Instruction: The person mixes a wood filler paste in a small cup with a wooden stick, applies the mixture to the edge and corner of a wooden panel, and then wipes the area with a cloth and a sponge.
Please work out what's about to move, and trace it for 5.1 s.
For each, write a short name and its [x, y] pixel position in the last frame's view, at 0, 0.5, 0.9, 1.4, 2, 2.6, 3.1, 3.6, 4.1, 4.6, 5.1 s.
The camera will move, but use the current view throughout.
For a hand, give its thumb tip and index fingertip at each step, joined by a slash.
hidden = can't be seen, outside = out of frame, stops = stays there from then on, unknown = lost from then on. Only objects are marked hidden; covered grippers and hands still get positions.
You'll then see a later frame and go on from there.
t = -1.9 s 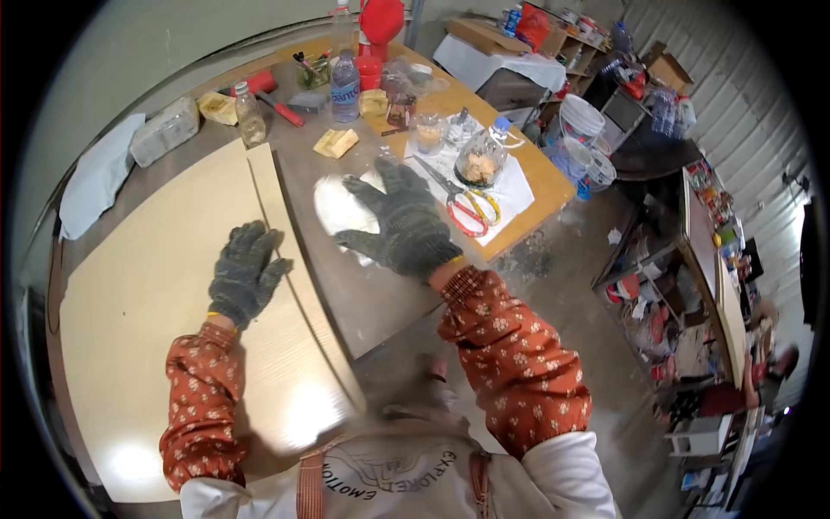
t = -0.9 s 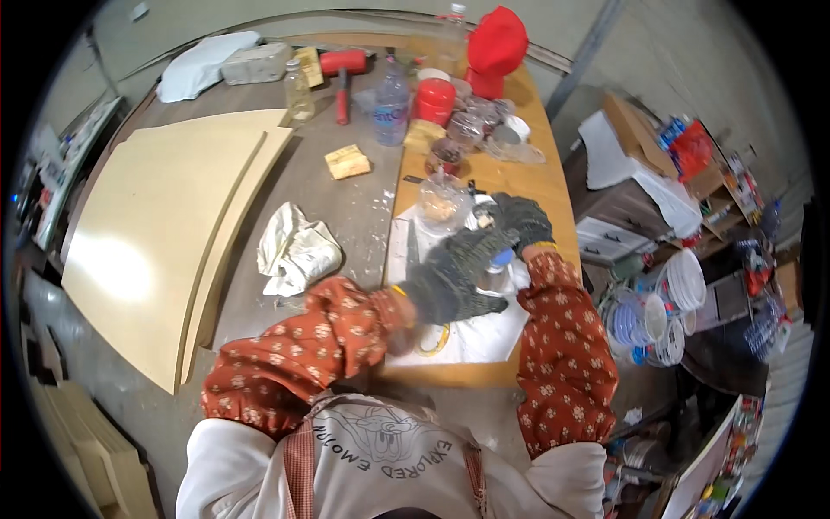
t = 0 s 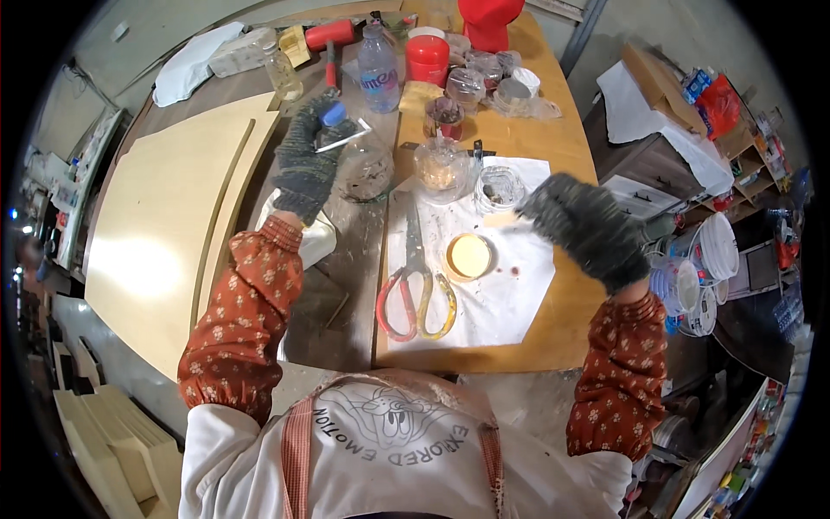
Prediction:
clear plastic dome cover: [441, 166] [441, 166] [441, 166] [441, 166] [463, 169] [513, 151] [498, 144] stops
small cup of wood filler paste: [441, 175] [441, 175] [441, 175] [441, 175] [441, 175] [441, 175] [441, 175] [440, 179] [410, 269] [337, 310] [300, 336]
flat mixing stick: [504, 219] [483, 253] [487, 248] [492, 247] [491, 260] [495, 271] [499, 268] [525, 259] [415, 264] [345, 310] [281, 342]
left hand: [343, 126]/[332, 97] [368, 150]/[350, 102] [318, 166]/[312, 109] [387, 181]/[416, 133] [443, 173]/[479, 137] [503, 159]/[530, 130] [462, 217]/[440, 149] [459, 211]/[432, 172] [424, 285]/[420, 246] [362, 322]/[341, 281] [315, 350]/[306, 314]
right hand: [550, 221]/[544, 203] [509, 244]/[509, 235] [516, 247]/[514, 237] [526, 260]/[515, 249] [520, 277]/[519, 270] [526, 291]/[524, 281] [538, 280]/[530, 276] [562, 269]/[552, 261] [461, 285]/[445, 271] [387, 347]/[380, 310] [314, 368]/[294, 346]

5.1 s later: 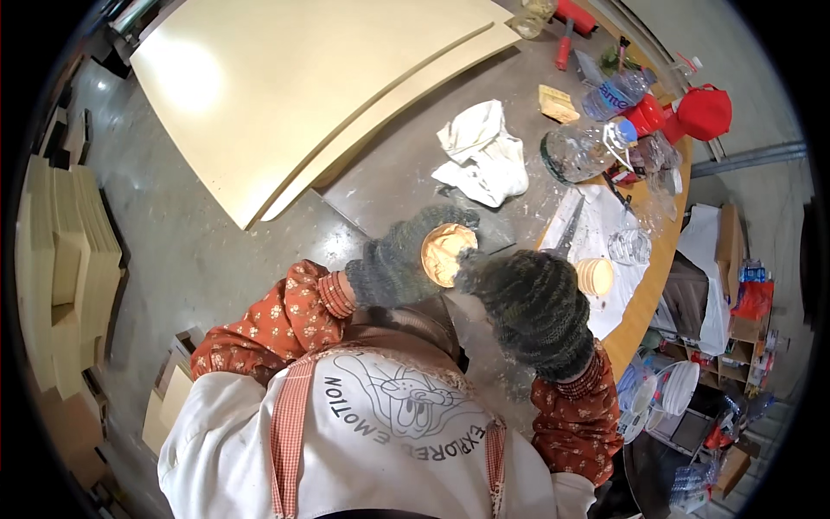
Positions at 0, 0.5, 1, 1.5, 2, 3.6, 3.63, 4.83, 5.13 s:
small cup of wood filler paste: [449, 254] [412, 248] [446, 242] [442, 202] [398, 189] [405, 182] [408, 181] [413, 184] [421, 176]
flat mixing stick: [455, 254] [425, 253] [474, 256] [474, 217] [439, 196] [454, 191] [456, 191] [466, 193] [471, 189]
water bottle with blue label: [617, 95] [617, 95] [617, 95] [617, 95] [602, 102] [521, 91] [522, 90] [527, 100] [534, 101]
left hand: [454, 278]/[469, 236] [425, 268]/[429, 215] [456, 270]/[455, 207] [463, 231]/[444, 177] [422, 209]/[395, 167] [425, 192]/[408, 148] [425, 194]/[410, 152] [425, 194]/[422, 160] [427, 192]/[428, 147]
right hand: [488, 307]/[477, 270] [486, 281]/[458, 255] [506, 286]/[512, 235] [658, 160]/[668, 132] [614, 81]/[621, 77] [492, 130]/[432, 130] [489, 130]/[427, 130] [487, 134]/[418, 125] [499, 137]/[437, 108]

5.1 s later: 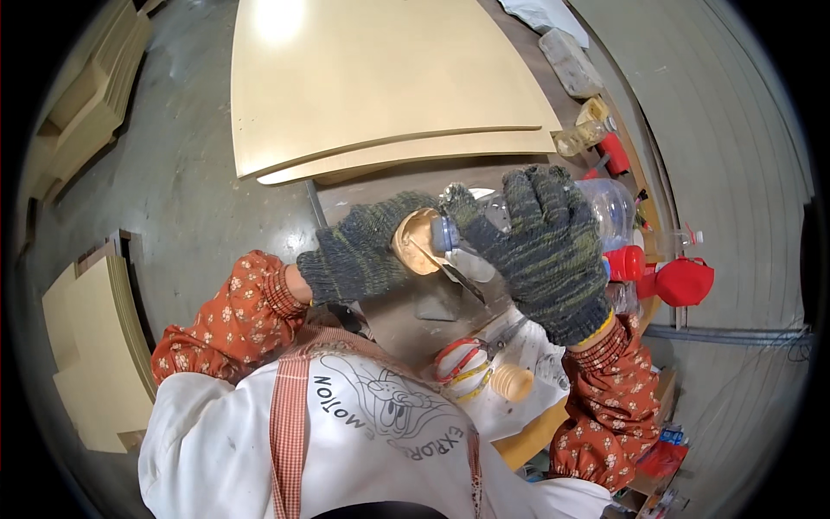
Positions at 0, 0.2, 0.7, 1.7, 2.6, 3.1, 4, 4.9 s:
small cup of wood filler paste: [419, 240] [431, 242] [409, 208] [386, 247] [350, 237] [341, 234] [326, 224] [327, 229]
flat mixing stick: [453, 271] [459, 275] [439, 270] [395, 258] [357, 227] [345, 218] [333, 237] [330, 231]
water bottle with blue label: [545, 223] [559, 225] [641, 227] [607, 230] stops
left hand: [415, 254]/[436, 216] [433, 275]/[448, 215] [417, 248]/[426, 194] [379, 246]/[398, 229] [363, 259]/[356, 204] [356, 252]/[346, 204] [335, 233]/[319, 192] [336, 249]/[330, 207]
right hand: [501, 243]/[468, 195] [521, 250]/[514, 191] [639, 211]/[667, 198] [455, 286]/[434, 247] [408, 273]/[397, 246] [393, 254]/[388, 232] [368, 268]/[344, 248] [365, 262]/[360, 246]

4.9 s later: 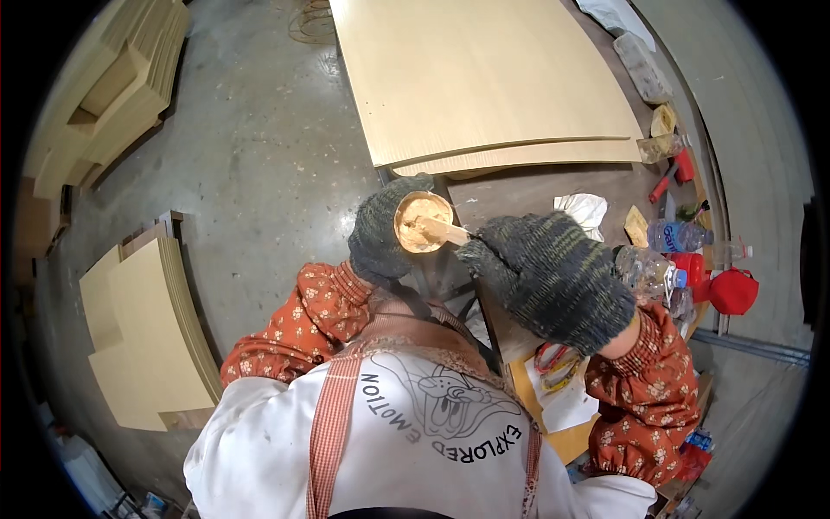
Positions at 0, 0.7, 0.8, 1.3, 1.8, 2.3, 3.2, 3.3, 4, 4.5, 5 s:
small cup of wood filler paste: [423, 222] [426, 225] [427, 227] [446, 241] [455, 249] [457, 256] [463, 267] [463, 265] [456, 263] [453, 261] [460, 268]
flat mixing stick: [445, 231] [451, 244] [470, 245] [465, 247] [472, 265] [470, 289] [499, 271] [487, 277] [474, 280] [480, 297] [474, 296]
left hand: [432, 244]/[426, 199] [442, 247]/[433, 196] [441, 246]/[433, 196] [458, 265]/[460, 211] [457, 278]/[463, 224] [460, 282]/[470, 230] [464, 281]/[478, 236] [464, 277]/[478, 233] [455, 291]/[470, 244] stops
right hand: [484, 267]/[476, 248] [496, 291]/[484, 269] [513, 301]/[497, 275] [472, 286]/[486, 264] [486, 329]/[470, 288] [487, 345]/[478, 301] [516, 316]/[528, 303] [510, 310]/[522, 302] [475, 322]/[496, 297] [487, 344]/[494, 317] [479, 336]/[491, 323]

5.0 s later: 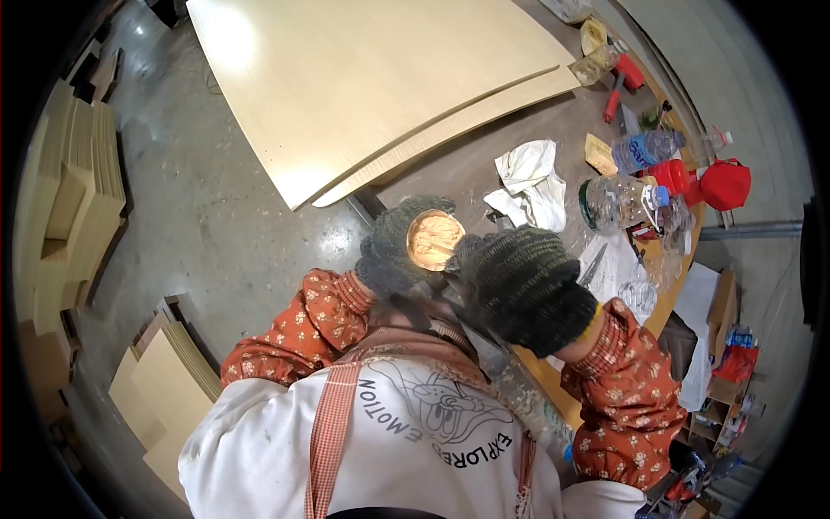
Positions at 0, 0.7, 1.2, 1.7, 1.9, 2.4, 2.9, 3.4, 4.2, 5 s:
small cup of wood filler paste: [434, 240] [431, 239] [438, 242] [426, 237] [432, 240] [421, 234] [426, 238] [430, 252] [422, 243] [416, 249]
flat mixing stick: [446, 251] [438, 253] [442, 251] [440, 242] [432, 248] [435, 232] [442, 243] [439, 239] [435, 232] [425, 247]
left hand: [441, 262]/[437, 210] [438, 263]/[433, 207] [444, 262]/[442, 206] [429, 255]/[431, 214] [441, 264]/[434, 212] [422, 249]/[426, 209] [430, 253]/[434, 216] [442, 276]/[453, 233] [435, 267]/[432, 210] [417, 263]/[415, 217]
right hand: [464, 286]/[472, 270] [467, 290]/[469, 268] [472, 287]/[461, 264] [486, 288]/[467, 255] [477, 292]/[456, 258] [472, 272]/[481, 253] [495, 282]/[483, 255] [489, 261]/[478, 243] [475, 252]/[455, 236] [460, 263]/[452, 254]

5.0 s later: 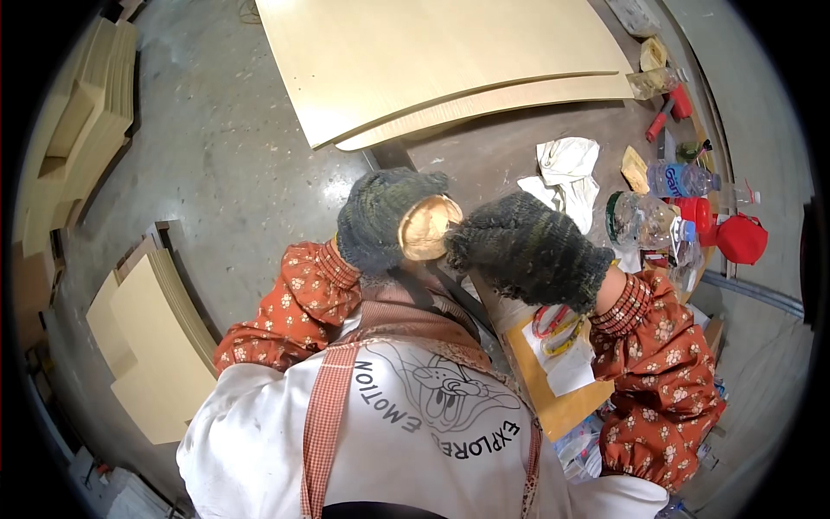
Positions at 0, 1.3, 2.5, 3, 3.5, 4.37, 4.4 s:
small cup of wood filler paste: [429, 227] [420, 211] [425, 192] [433, 205] [427, 204] stops
flat mixing stick: [444, 234] [451, 225] [462, 227] [475, 192] [445, 230] [447, 227] [442, 230]
left hand: [427, 243]/[436, 193] [430, 234]/[436, 193] [442, 219]/[439, 173] [440, 222]/[441, 173] [427, 216]/[427, 171] [423, 225]/[423, 173] [424, 223]/[423, 172]
right hand: [478, 261]/[470, 248] [513, 272]/[491, 247] [512, 290]/[495, 261] [543, 248]/[519, 214] [486, 268]/[463, 241] [466, 264]/[465, 242] [463, 264]/[461, 243]

